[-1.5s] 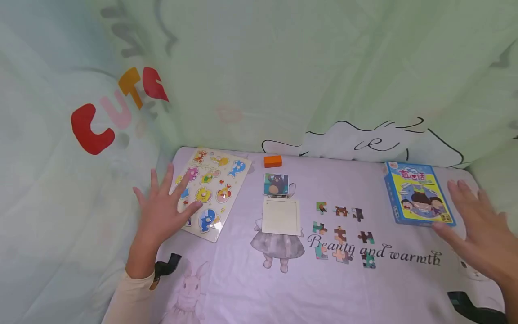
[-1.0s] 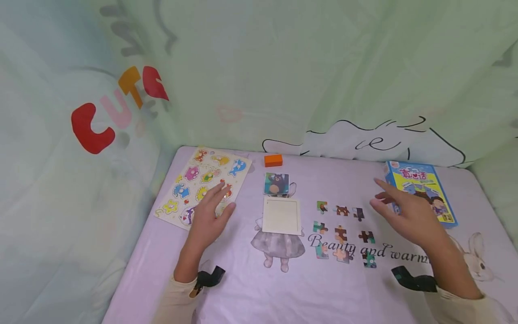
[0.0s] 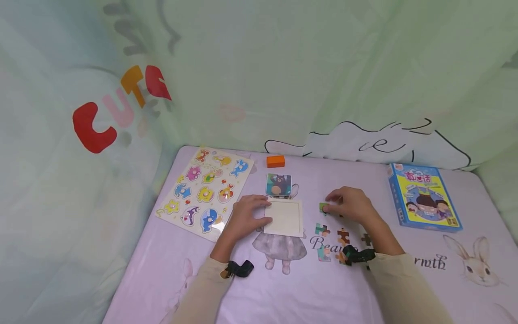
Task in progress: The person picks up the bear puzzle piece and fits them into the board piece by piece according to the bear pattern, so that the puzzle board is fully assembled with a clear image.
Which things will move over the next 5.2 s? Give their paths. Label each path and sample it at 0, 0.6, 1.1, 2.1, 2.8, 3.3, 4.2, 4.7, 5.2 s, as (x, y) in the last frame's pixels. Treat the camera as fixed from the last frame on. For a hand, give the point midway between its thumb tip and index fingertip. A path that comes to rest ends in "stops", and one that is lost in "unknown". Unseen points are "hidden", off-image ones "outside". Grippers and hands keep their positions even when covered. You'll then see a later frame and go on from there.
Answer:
green corner puzzle piece: (324, 207) (323, 207) (322, 207) (285, 205) (275, 206) stops
right hand: (336, 204) (336, 206) (335, 205) (300, 201) (291, 203) stops

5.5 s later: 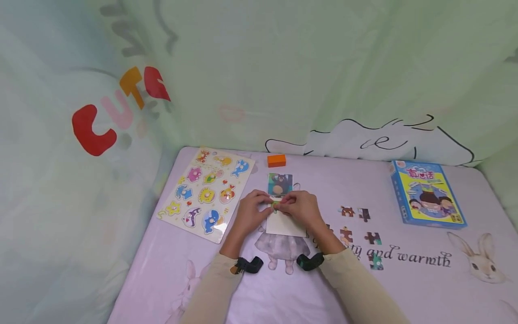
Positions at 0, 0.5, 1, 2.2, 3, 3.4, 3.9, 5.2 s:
bear head puzzle piece: (347, 212) (347, 212) (347, 212) (347, 212) (346, 211) (345, 210) (343, 210) (301, 204)
right hand: (291, 205) (293, 206) (294, 204) (358, 205) (356, 210) (356, 210) (355, 210) (315, 202)

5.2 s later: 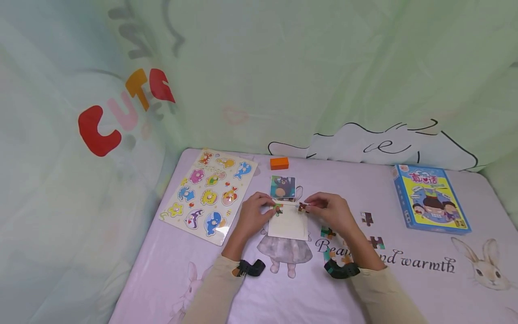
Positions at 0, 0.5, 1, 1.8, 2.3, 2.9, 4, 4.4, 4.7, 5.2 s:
bear head puzzle piece: (303, 207) (289, 209) stops
right hand: (318, 205) (305, 207) (301, 207) (302, 206) (302, 206) (303, 206) (305, 208) stops

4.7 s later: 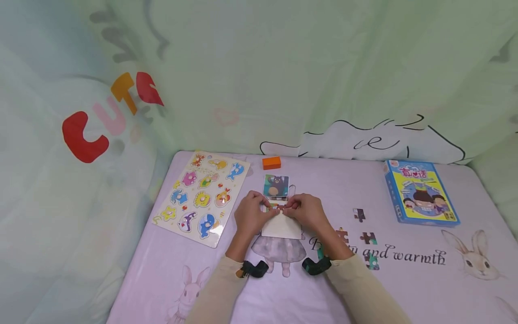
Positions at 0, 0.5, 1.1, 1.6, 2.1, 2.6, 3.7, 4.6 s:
dark purple corner puzzle piece: (359, 214) (359, 214) (359, 214) (359, 214) (359, 215) (358, 215) (361, 213) (347, 207)
right hand: (298, 209) (298, 209) (298, 209) (311, 203) (351, 201) (368, 207) (370, 214) (354, 206)

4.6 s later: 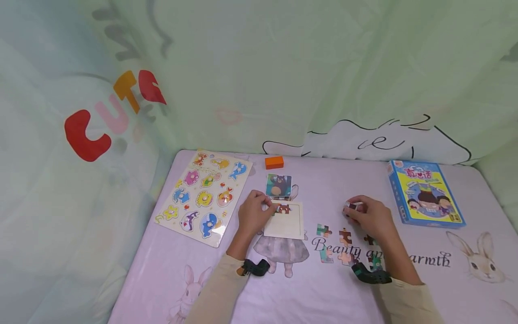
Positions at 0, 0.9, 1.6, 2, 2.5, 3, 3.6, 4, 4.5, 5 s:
dark purple corner puzzle piece: (350, 208) (328, 209) (313, 210) (306, 208) (295, 208) stops
left hand: (285, 206) (285, 206) (285, 206) (285, 206) (285, 206) (285, 206) (285, 206) (286, 206) (294, 208) (301, 206)
right hand: (357, 207) (338, 207) (323, 209) (317, 207) (309, 207) stops

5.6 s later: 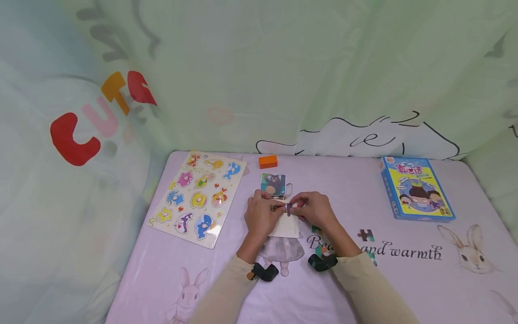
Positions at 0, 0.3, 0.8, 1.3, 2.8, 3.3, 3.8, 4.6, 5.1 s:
teal edge puzzle piece: (315, 229) (315, 229) (315, 229) (315, 229) (294, 223) (276, 218) (269, 217) stops
left hand: (295, 204) (292, 205) (278, 206) (278, 212) (277, 211) stops
right hand: (302, 207) (302, 207) (302, 206) (321, 210) (309, 220) (292, 215) (286, 214) stops

